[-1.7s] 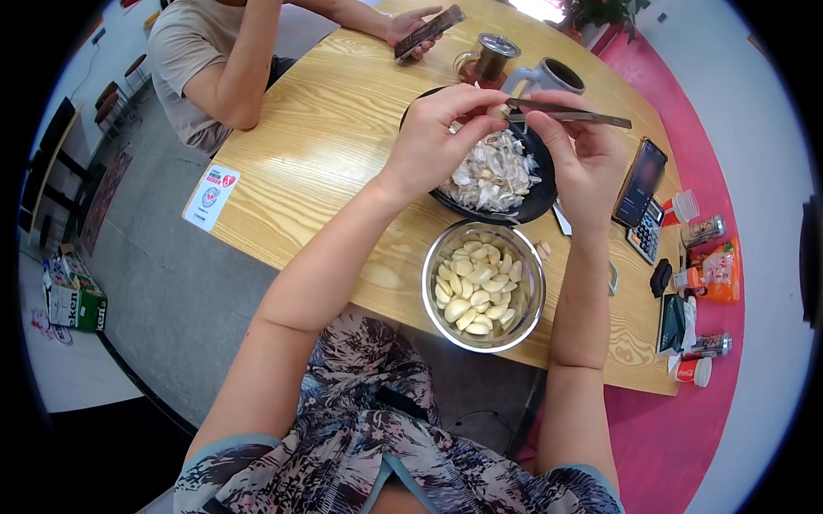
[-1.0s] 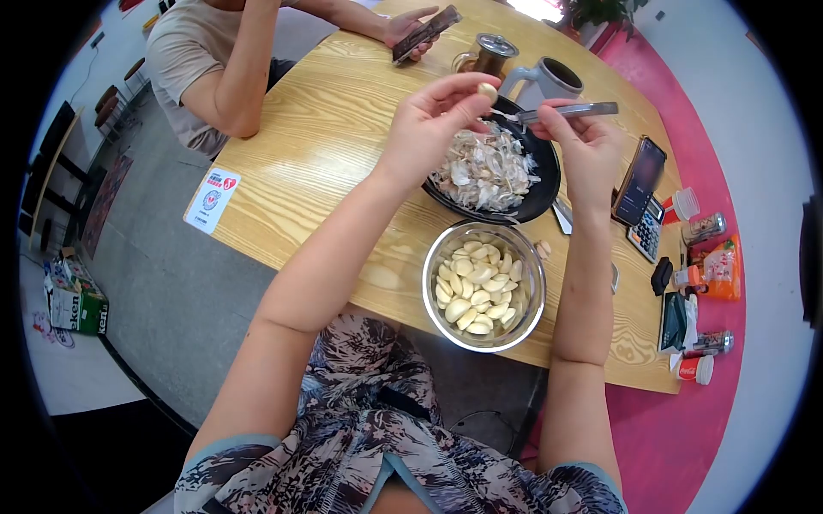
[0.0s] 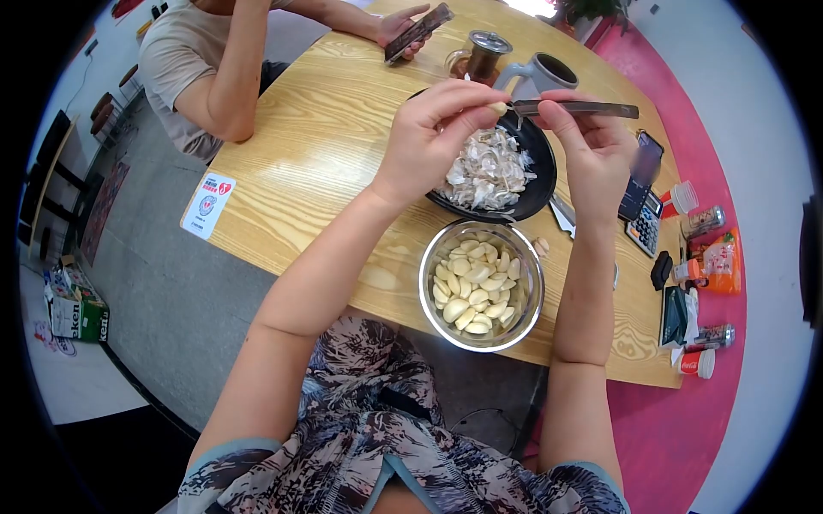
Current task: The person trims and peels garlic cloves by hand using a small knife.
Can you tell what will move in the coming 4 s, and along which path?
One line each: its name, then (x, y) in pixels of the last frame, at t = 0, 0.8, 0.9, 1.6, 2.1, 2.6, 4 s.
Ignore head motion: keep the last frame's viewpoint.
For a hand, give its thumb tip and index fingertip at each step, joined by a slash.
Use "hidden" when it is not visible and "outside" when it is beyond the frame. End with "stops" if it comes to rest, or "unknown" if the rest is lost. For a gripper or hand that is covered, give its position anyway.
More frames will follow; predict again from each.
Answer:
small metal knife: (575, 108) (551, 101) (562, 102) (569, 105) (526, 130) (542, 121) (639, 113)
plump garlic clove: (496, 109) (469, 82) (475, 86) (507, 122) hidden hidden hidden
left hand: (488, 114)/(504, 98) (454, 81)/(465, 69) (459, 84)/(471, 74) (487, 114)/(502, 103) (482, 136)/(486, 126) (467, 157)/(465, 148) (537, 255)/(548, 247)
right hand: (547, 107)/(549, 96) (513, 112)/(517, 97) (527, 103)/(534, 85) (551, 100)/(551, 94) (512, 152)/(514, 146) (524, 142)/(525, 133) (620, 108)/(624, 101)

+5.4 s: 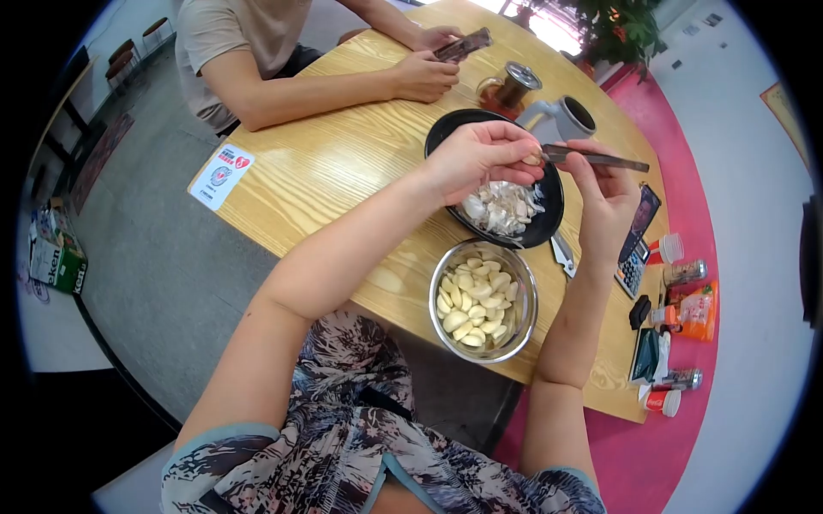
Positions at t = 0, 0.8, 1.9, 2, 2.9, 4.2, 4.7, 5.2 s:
small metal knife: (594, 158) (586, 153) (587, 163) (589, 163) (616, 167) (597, 167) (605, 172) (607, 165)
left hand: (525, 142)/(534, 144) (518, 138)/(524, 138) (524, 136)/(533, 149) (526, 136)/(533, 149) (536, 155)/(539, 168) (525, 136)/(535, 146) (533, 147)/(540, 156) (530, 147)/(540, 151)
right hand: (572, 155)/(574, 144) (566, 152)/(568, 142) (562, 162)/(567, 146) (563, 162)/(567, 146) (594, 158)/(598, 147) (569, 165)/(577, 146) (575, 162)/(581, 149) (580, 163)/(588, 146)

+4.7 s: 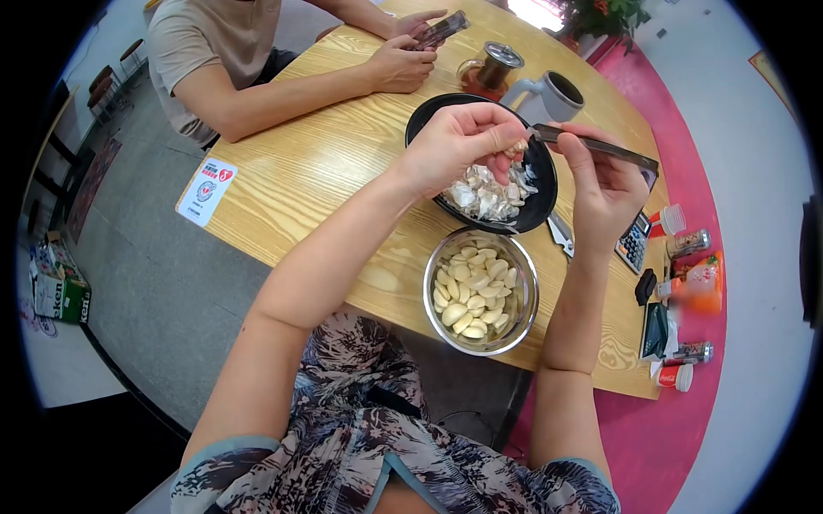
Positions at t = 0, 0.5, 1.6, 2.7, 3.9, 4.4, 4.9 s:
small metal knife: (595, 146) (597, 139) (586, 140) (573, 139) (574, 141) (570, 141) (584, 137)
small garlic clove: (517, 146) (519, 141) (517, 137) (509, 124) (513, 128) (511, 130) (511, 119)
left hand: (516, 127)/(524, 136) (513, 127)/(524, 130) (507, 125)/(517, 124) (496, 113)/(514, 113) (506, 124)/(519, 120) (506, 127)/(519, 127) (498, 119)/(516, 115)
right hand: (562, 139)/(568, 124) (568, 139)/(575, 120) (561, 139)/(564, 122) (540, 138)/(545, 123) (544, 137)/(546, 126) (540, 140)/(544, 127) (555, 135)/(559, 119)

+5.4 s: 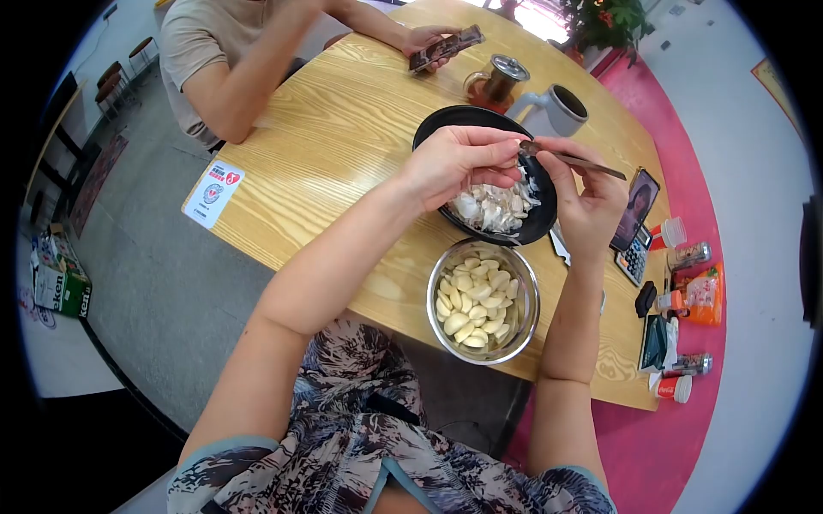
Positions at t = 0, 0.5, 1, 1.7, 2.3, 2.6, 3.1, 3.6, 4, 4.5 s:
small metal knife: (574, 161) (583, 157) (593, 148) (563, 156) (560, 154) (561, 151) (547, 165) (566, 153) (572, 154) (568, 164)
small garlic clove: (519, 145) (514, 147) (512, 139) (525, 159) (526, 156) (524, 156) (503, 129) (508, 133) (515, 143) (514, 142)
left hand: (509, 142)/(524, 142) (511, 144)/(523, 141) (507, 138)/(518, 128) (524, 168)/(527, 157) (519, 158)/(527, 147) (516, 157)/(527, 149) (499, 128)/(509, 124) (505, 136)/(514, 129) (512, 144)/(519, 140) (508, 140)/(519, 136)
right hand: (545, 156)/(547, 145) (555, 155)/(558, 142) (570, 148)/(575, 136) (538, 165)/(534, 153) (533, 162)/(530, 154) (534, 159)/(531, 153) (520, 174)/(519, 165) (539, 152)/(540, 137) stops

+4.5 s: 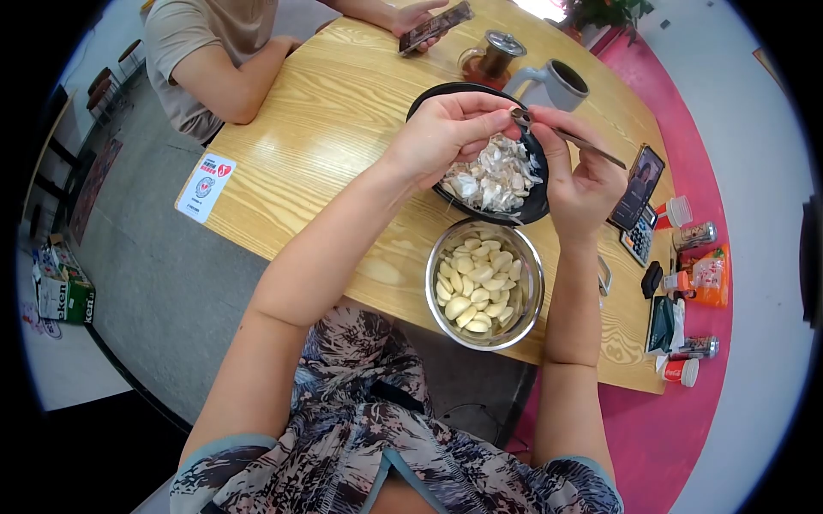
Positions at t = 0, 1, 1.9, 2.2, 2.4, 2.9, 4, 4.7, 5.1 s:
small metal knife: (570, 137) (588, 119) (583, 129) (589, 130) (593, 128) (575, 128) (540, 129) (563, 132) (566, 132)
small garlic clove: (512, 116) (502, 99) (514, 111) (511, 105) (498, 93) hidden hidden hidden hidden
left hand: (504, 114)/(517, 110) (490, 99)/(507, 96) (504, 110)/(515, 102) (501, 109)/(513, 107) (485, 94)/(503, 96) (488, 150)/(491, 144) (506, 124)/(508, 124) (484, 100)/(501, 105) (489, 107)/(502, 112)
right hand: (543, 126)/(543, 113) (556, 115)/(560, 100) (552, 118)/(554, 110) (564, 116)/(563, 106) (571, 116)/(570, 106) (556, 130)/(554, 123) (517, 155)/(518, 148) (529, 128)/(533, 112) (531, 130)/(534, 116)

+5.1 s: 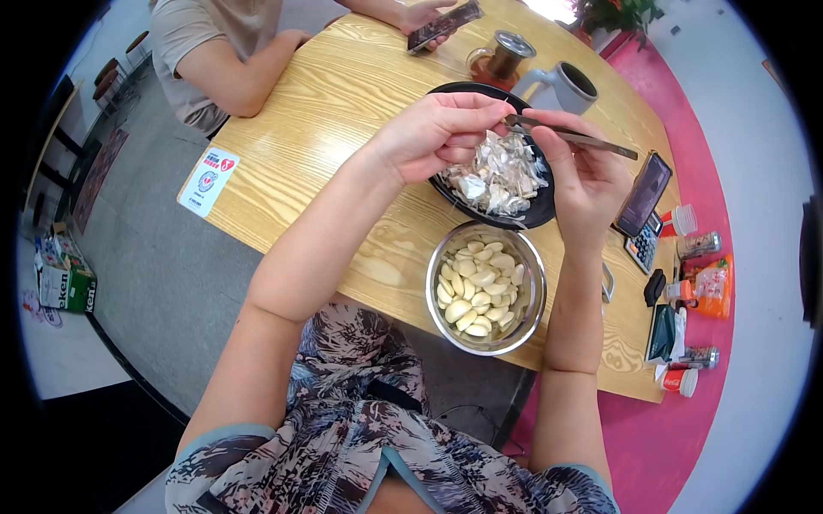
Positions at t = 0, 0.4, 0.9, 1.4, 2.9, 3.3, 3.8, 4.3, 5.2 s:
small metal knife: (574, 136) (583, 135) (614, 128) (582, 130) (586, 131) (586, 131) (587, 133) (583, 133) (578, 133)
small garlic clove: (505, 118) (510, 129) (514, 136) (508, 116) (518, 135) (520, 135) (519, 140) (523, 150) hidden
left hand: (496, 108)/(508, 113) (500, 116)/(514, 123) (508, 136)/(521, 140) (493, 107)/(509, 108) (512, 134)/(515, 128) (515, 135)/(517, 127) (515, 136)/(520, 130) (515, 150)/(521, 146) (507, 248)/(522, 235)
right hand: (538, 133)/(541, 118) (556, 129)/(555, 116) (600, 116)/(599, 106) (551, 127)/(554, 110) (562, 127)/(559, 113) (569, 124)/(562, 112) (574, 126)/(566, 117) unknown

